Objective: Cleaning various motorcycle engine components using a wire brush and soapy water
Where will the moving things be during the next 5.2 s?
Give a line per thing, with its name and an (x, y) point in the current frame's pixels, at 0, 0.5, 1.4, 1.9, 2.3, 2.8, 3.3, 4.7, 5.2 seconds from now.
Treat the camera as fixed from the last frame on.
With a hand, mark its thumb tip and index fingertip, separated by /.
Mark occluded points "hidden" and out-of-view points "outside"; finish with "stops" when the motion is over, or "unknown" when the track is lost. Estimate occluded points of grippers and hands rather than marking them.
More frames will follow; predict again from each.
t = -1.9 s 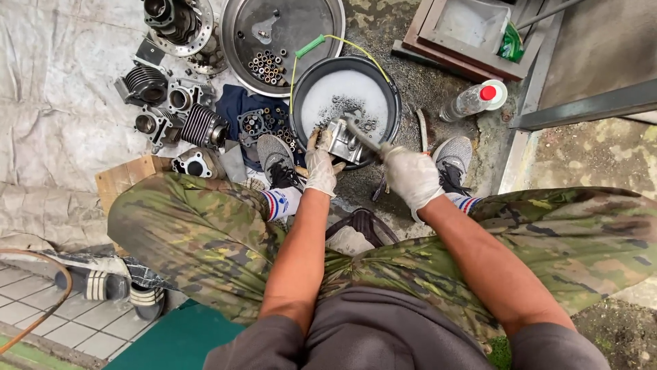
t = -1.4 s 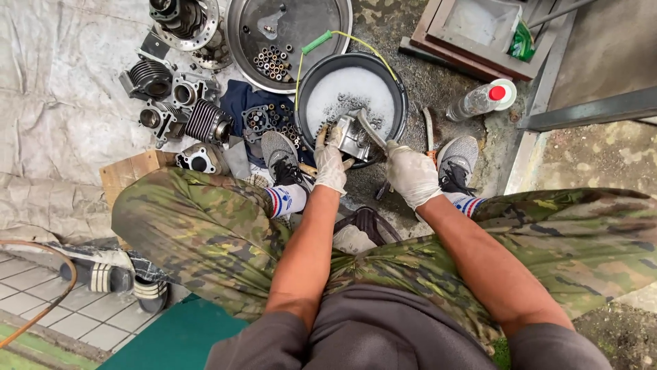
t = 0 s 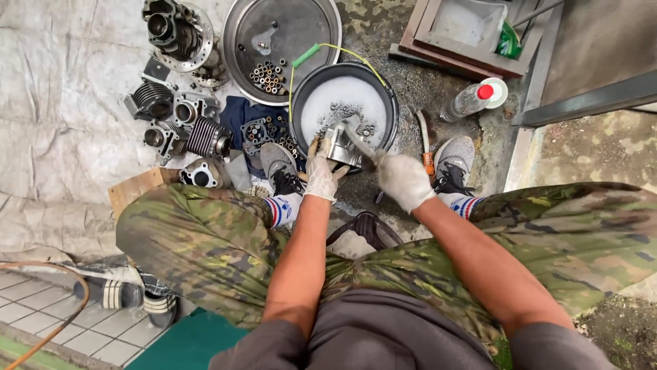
large wire brush: (360, 141) (365, 139) (365, 158) (363, 123) (360, 112) (352, 123) (349, 124) (362, 109) (343, 122)
left hand: (353, 166)/(320, 138) (333, 149)/(317, 140) (322, 142)/(318, 142) stops
right hand: (380, 161)/(380, 164) (385, 163)/(382, 161) (385, 182)/(388, 186) (379, 147)/(377, 142) (375, 132)/(373, 125) (366, 143)/(369, 138) (363, 152)/(360, 151) (364, 140)/(362, 143) (360, 143)/(364, 139)

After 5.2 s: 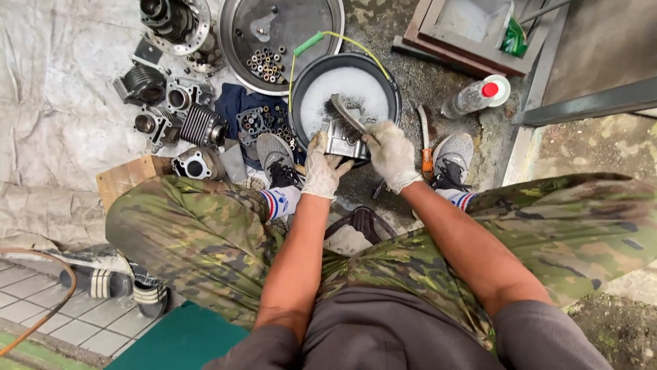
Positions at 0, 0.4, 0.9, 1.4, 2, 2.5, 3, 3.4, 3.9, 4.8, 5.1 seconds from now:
silver finned engine cylinder block: (347, 141) (347, 139) (343, 139) (345, 138) (351, 125) (348, 129) (348, 131) (344, 134) (357, 137) (351, 135) (360, 126)
large wire brush: (347, 115) (347, 108) (340, 116) (349, 116) (447, 58) (441, 36) (370, 83) (348, 104) (368, 102) (347, 108) (346, 119)
left hand: (323, 136)/(321, 135) (325, 133)/(324, 133) (324, 132)/(321, 131) (324, 135)/(320, 132) (347, 112)/(334, 109) (334, 117)/(325, 118) (323, 114)/(317, 111) (315, 114)/(314, 114) (328, 119)/(325, 121) (322, 113)/(321, 116) (325, 128)/(325, 126)
right hand: (363, 137)/(368, 134) (365, 130)/(365, 122) (361, 133)/(366, 122) (368, 148)/(364, 143) (465, 110)/(465, 102) (471, 80)/(470, 70) (399, 106)/(400, 100) (366, 128)/(372, 120) (377, 136)/(384, 132) (370, 135)/(375, 127) (374, 128)/(370, 119)

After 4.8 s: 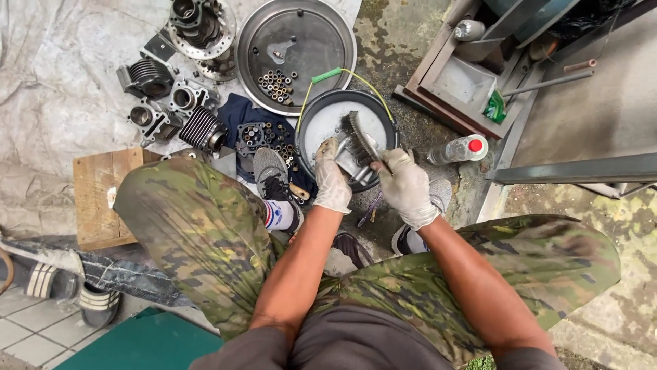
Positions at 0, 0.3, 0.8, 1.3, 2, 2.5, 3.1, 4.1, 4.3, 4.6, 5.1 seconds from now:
silver finned engine cylinder block: (356, 161) (359, 156) (357, 158) (356, 161) (363, 179) (363, 180) (357, 181) (356, 171) (354, 172) (350, 171) (340, 168)
large wire brush: (359, 136) (359, 145) (351, 158) (359, 146) (396, 146) (398, 147) (367, 162) outside outside (508, 287) (437, 264)
orange plastic brush handle: hidden hidden hidden hidden (382, 215) (383, 217) hidden (527, 172) (493, 180) (461, 188) (461, 188)
left hand: (335, 136)/(330, 139) (327, 151)/(326, 150) (334, 146)/(332, 147) (338, 139)/(331, 142) (343, 163)/(334, 165) (363, 168)/(340, 166) (357, 170)/(337, 167) (351, 168)/(339, 160) (346, 169)/(339, 161) (345, 159)/(334, 152) (336, 163)/(327, 155)
right hand: (376, 163)/(381, 157) (383, 158)/(381, 149) (380, 173)/(375, 164) (377, 169)/(379, 164) (382, 169)/(383, 168) (384, 170)/(387, 167) (380, 183)/(384, 180) outside outside (488, 284)/(489, 286) (428, 273)/(427, 272)

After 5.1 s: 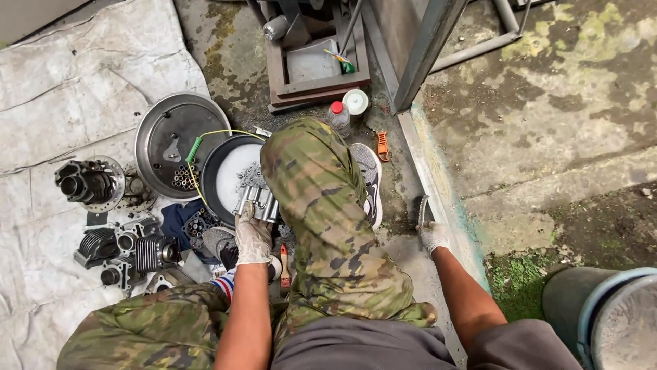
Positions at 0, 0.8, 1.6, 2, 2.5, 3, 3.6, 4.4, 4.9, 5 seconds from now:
silver finned engine cylinder block: (259, 205) (244, 196) (262, 198) (263, 192) (268, 194) (273, 203) (267, 200) (262, 194) stops
large wire brush: (422, 211) (413, 154) (407, 156) hidden hidden hidden (392, 137) (395, 135) stops
left hand: (250, 204)/(243, 203) (253, 190)/(246, 191) (248, 201)/(242, 204) (258, 187)/(240, 185) (267, 184)/(261, 179) (274, 190)/(269, 192) (257, 189)/(254, 190) (189, 176)/(179, 175) (172, 182)/(165, 173) (175, 174)/(168, 168)
right hand: (420, 224)/(420, 224) (413, 169)/(412, 170) (410, 169)/(410, 169) (410, 166)/(407, 162) (416, 152)/(415, 148) (409, 154)/(409, 149) (378, 158)/(380, 152) (378, 151)/(390, 142) (389, 155)/(396, 152) (390, 156)/(397, 154)

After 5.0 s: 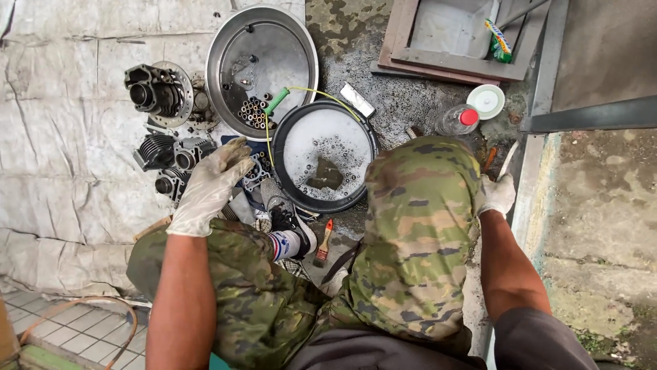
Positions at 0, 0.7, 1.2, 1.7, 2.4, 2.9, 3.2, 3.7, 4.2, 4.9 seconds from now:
large wire brush: (505, 160) outside (265, 134) (324, 95) (365, 128) (358, 114) (358, 96) (355, 90) (354, 90) (348, 92)
orange plastic brush handle: (491, 157) (590, 125) (253, 142) (238, 146) (264, 158) (285, 160) (295, 168) (303, 174) (305, 180) (298, 198)
left hand: (251, 162)/(243, 143) (315, 166)/(319, 112) (262, 142)/(263, 117) (260, 154)/(241, 133) (265, 163)/(263, 148) (291, 166)/(296, 153) (305, 175)/(315, 162) (313, 173)/(322, 160) (320, 177)/(327, 165) (312, 176)/(329, 171)
right hand: (485, 179)/(494, 179) (547, 192)/(585, 157) (269, 177)/(283, 146) (331, 126)/(329, 115) (315, 151)/(346, 153) (332, 136)/(349, 141) (333, 134)/(343, 127) (321, 139)/(329, 130) (320, 138)/(328, 130) (358, 79)/(355, 112)

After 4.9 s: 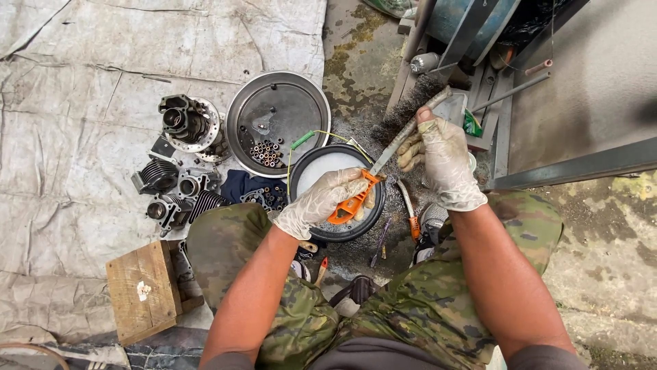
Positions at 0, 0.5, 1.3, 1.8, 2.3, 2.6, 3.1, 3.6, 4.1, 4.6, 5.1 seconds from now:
large wire brush: (409, 119) (429, 110) (430, 142) (425, 133) (420, 126) (419, 132) (411, 131) (412, 131) (421, 133) (436, 145) outside
orange plastic brush handle: (353, 199) (355, 186) (350, 181) (359, 188) (360, 186) (354, 188) (360, 188) (363, 191) (363, 188) (374, 184) (579, 244)
left hand: (367, 182)/(375, 182) (366, 194)/(368, 185) (370, 202)/(364, 176) (377, 212)/(372, 192) (378, 206)/(372, 189) (368, 206)/(366, 190) (376, 208)/(372, 195) (374, 192)/(370, 199) (378, 206)/(374, 194) (373, 206)/(368, 170) (269, 156)/(261, 138)
right hand: (420, 110)/(409, 135) (434, 107)/(429, 122) (416, 146)/(420, 159) (403, 143)/(402, 150) (406, 141)/(410, 149) (404, 145)/(407, 155) (398, 145)/(399, 160) (434, 118)/(421, 143) (464, 117)/(453, 133) (439, 148)/(443, 151) outside

